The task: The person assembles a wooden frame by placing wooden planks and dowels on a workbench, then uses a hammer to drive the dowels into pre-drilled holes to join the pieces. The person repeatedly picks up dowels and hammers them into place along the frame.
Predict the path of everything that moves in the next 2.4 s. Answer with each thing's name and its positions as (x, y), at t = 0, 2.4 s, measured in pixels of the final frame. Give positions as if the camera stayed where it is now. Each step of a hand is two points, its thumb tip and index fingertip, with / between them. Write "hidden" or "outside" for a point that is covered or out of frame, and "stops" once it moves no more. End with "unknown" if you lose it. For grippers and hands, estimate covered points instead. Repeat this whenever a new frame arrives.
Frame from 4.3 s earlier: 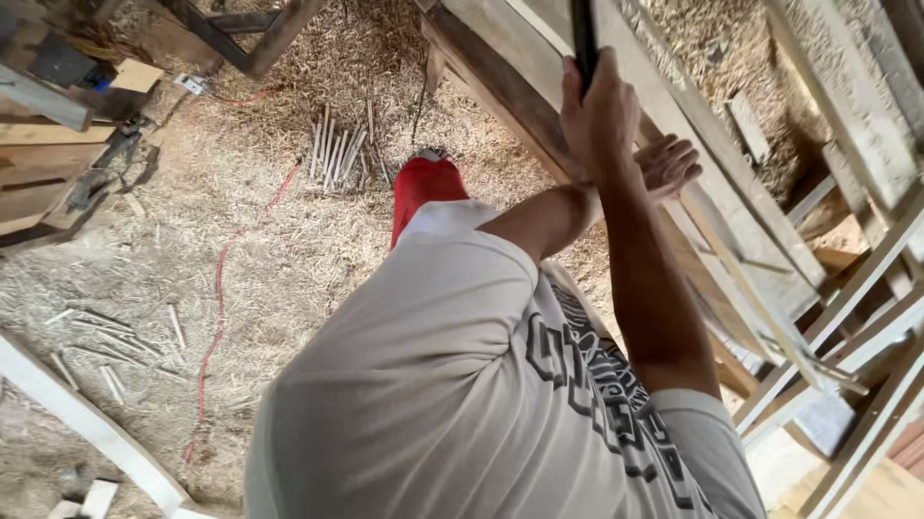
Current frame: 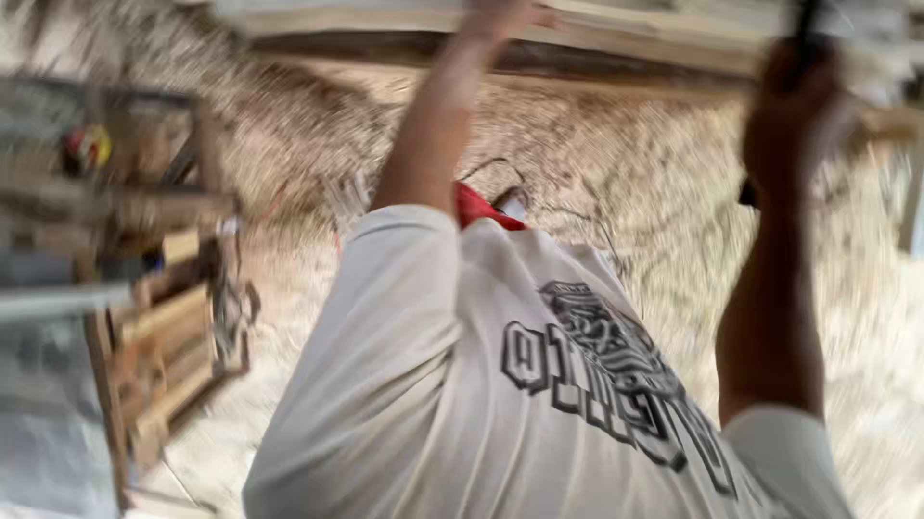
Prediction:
black-handled claw hammer: (798, 43) (745, 62)
right hand: (771, 41)/(769, 60) (739, 70)/(754, 63)

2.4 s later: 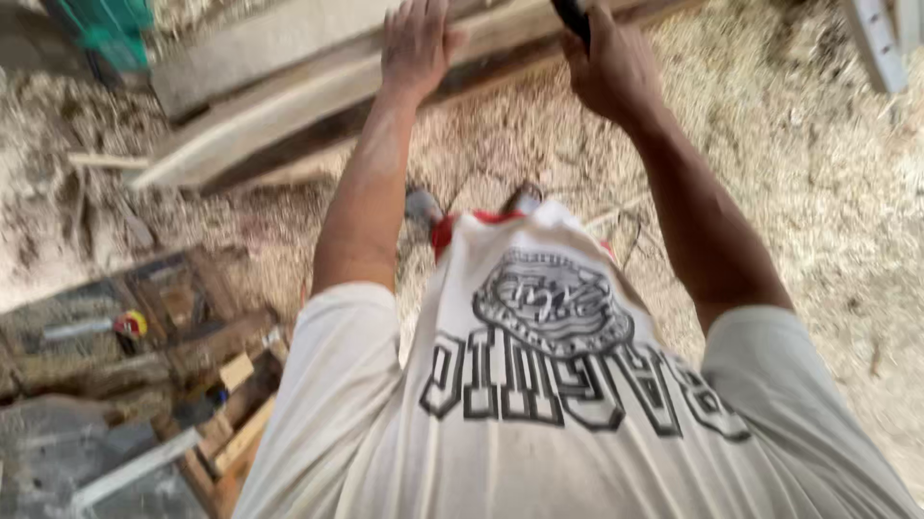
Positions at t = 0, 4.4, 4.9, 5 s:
black-handled claw hammer: (572, 17) outside (225, 98) (197, 101)
right hand: (569, 27)/(583, 12) outside (257, 119)/(272, 110) (225, 126)/(238, 111)

